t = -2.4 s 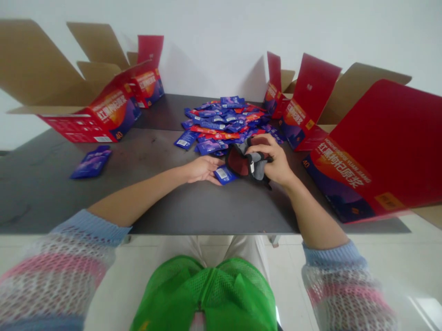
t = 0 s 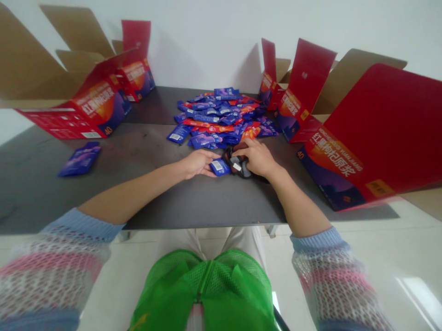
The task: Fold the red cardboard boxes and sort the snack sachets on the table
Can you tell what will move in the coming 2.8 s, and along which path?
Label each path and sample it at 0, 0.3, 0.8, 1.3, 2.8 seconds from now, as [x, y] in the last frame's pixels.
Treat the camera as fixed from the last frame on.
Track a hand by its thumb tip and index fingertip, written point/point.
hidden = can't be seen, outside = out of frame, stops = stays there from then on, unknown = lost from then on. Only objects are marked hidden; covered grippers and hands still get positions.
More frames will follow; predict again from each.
dark sunglasses with grey cloth: [238, 165] [257, 151] [229, 172] [257, 144] [250, 161]
blue snack sachet: [220, 167] [227, 164] [214, 171] [222, 157] [151, 159]
left hand: [217, 164]/[223, 161] [217, 164]/[224, 161] [217, 165]/[223, 162] [213, 164]/[216, 156] [138, 176]/[143, 172]
right hand: [245, 160]/[231, 158] [262, 149]/[251, 147] [239, 167]/[220, 166] [262, 144]/[257, 137] [258, 162]/[250, 152]

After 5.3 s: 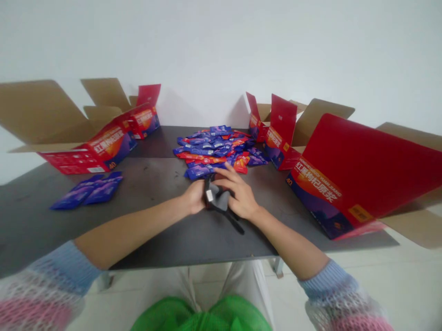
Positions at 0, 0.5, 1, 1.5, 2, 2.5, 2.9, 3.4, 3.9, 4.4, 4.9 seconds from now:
dark sunglasses with grey cloth: [218, 198] [223, 188] [243, 173] [214, 211] [238, 190] [213, 201] [233, 185] [224, 193] [236, 183] [220, 197] [244, 179]
blue snack sachet: hidden [220, 198] [215, 190] [215, 189] [215, 188] [216, 190] [216, 191] [216, 191] [217, 192] stops
right hand: [225, 192]/[214, 181] [227, 190]/[225, 186] [246, 175]/[240, 166] [223, 203]/[203, 202] [247, 186]/[231, 179] [220, 196]/[209, 186] [243, 180]/[235, 172] [228, 188]/[220, 180] [247, 180]/[238, 171] [225, 189]/[216, 182] [248, 176]/[241, 168]

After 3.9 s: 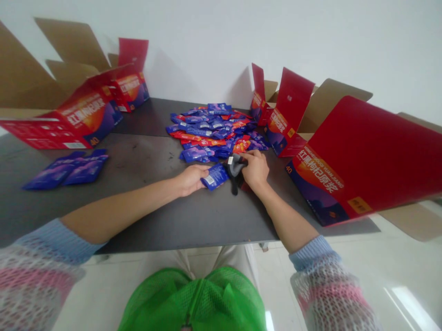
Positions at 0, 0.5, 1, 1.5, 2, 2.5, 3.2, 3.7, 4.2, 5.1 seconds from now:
dark sunglasses with grey cloth: [235, 168] [218, 182] [244, 164] [216, 194] [241, 179] [241, 178] [240, 178] [238, 176] [239, 177] [236, 174]
blue snack sachet: [215, 177] [217, 178] [218, 179] [218, 179] [217, 180] [130, 147] [109, 150] [145, 153] [138, 148] [129, 154]
left hand: [212, 175]/[221, 171] [218, 178]/[221, 176] [213, 176]/[222, 174] [213, 166]/[219, 168] [213, 186]/[219, 179] [118, 168]/[113, 137] [118, 162]/[111, 155] [151, 163]/[141, 170] [144, 164]/[134, 151] [183, 157]/[185, 159]
right hand: [248, 165]/[238, 156] [225, 174]/[215, 166] [249, 161]/[242, 152] [221, 184]/[206, 182] [248, 175]/[235, 171] [249, 174]/[238, 167] [249, 173]/[237, 167] [247, 171]/[237, 166] [247, 171]/[237, 166] [239, 168]/[231, 161]

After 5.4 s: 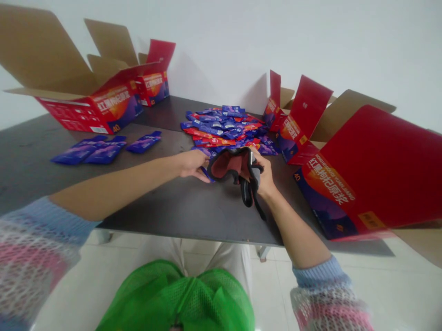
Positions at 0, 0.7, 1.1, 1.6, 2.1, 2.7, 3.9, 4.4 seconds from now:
dark sunglasses with grey cloth: [239, 170] [241, 170] [231, 183] [249, 174] [232, 179] [245, 194] [247, 172] [247, 176]
blue snack sachet: [207, 171] [226, 177] [227, 176] [227, 176] [220, 181] [225, 175] [228, 176] [235, 167]
left hand: [215, 166]/[219, 167] [223, 175]/[229, 176] [220, 176]/[226, 175] [223, 174]/[228, 176] [219, 178]/[230, 175] [222, 175]/[227, 177] [226, 182]/[228, 178] [219, 173]/[220, 168]
right hand: [234, 169]/[236, 163] [245, 167]/[243, 165] [231, 176]/[225, 171] [255, 169]/[247, 164] [234, 176]/[226, 169] [258, 188]/[232, 188] [255, 171]/[247, 164] unknown

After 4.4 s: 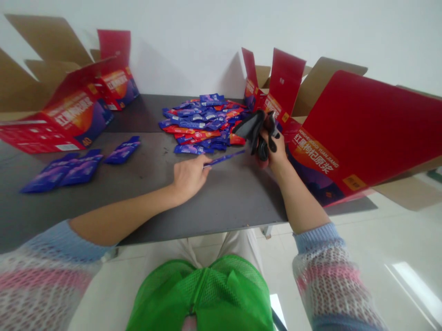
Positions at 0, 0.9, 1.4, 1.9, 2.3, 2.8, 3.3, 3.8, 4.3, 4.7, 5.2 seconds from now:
dark sunglasses with grey cloth: [238, 164] [239, 173] [221, 172] [228, 159] [218, 179] [230, 165] [225, 177] [231, 165] [223, 177] [224, 169] [222, 169]
blue snack sachet: [224, 158] [221, 167] [217, 170] [213, 172] [212, 171] [211, 170] [207, 172] [212, 170] [204, 178] [206, 174] [204, 177]
left hand: [209, 168]/[209, 162] [212, 174]/[212, 179] [209, 186]/[209, 189] [210, 190]/[213, 192] [212, 192]/[212, 195] [211, 191]/[214, 190] [210, 192]/[210, 195] [212, 191]/[214, 188] [212, 193]/[211, 195] stops

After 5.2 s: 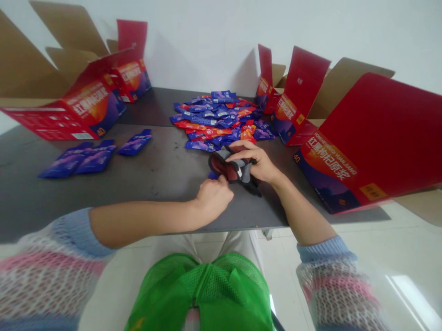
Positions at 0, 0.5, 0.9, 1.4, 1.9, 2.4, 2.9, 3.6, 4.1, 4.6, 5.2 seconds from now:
dark sunglasses with grey cloth: [233, 168] [248, 159] [251, 160] [249, 159] [249, 157] [248, 157] [244, 159] [235, 156] [234, 163] [219, 175] [233, 160]
blue snack sachet: [213, 175] [226, 167] [227, 165] [184, 142] [119, 143] [118, 144] stops
blue snack sachet: [200, 145] [200, 145] [200, 145] [200, 145] [200, 145] [200, 145] [208, 157] [214, 164] [219, 166] stops
left hand: [220, 190]/[220, 192] [220, 176]/[226, 172] [230, 176]/[217, 159] [185, 141]/[179, 145] [120, 141]/[107, 148] [162, 128]/[163, 127] [205, 167]/[204, 150] [219, 174]/[214, 159] [223, 175]/[219, 162] [217, 173]/[216, 164] [224, 176]/[221, 159]
right hand: [235, 166]/[227, 162] [258, 159]/[244, 151] [259, 159]/[247, 149] [258, 159]/[247, 149] [257, 158]/[247, 151] [252, 161]/[248, 150] [245, 170]/[241, 145] [237, 150]/[235, 143] [235, 161]/[239, 153] [223, 170]/[220, 161] [238, 156]/[240, 154]

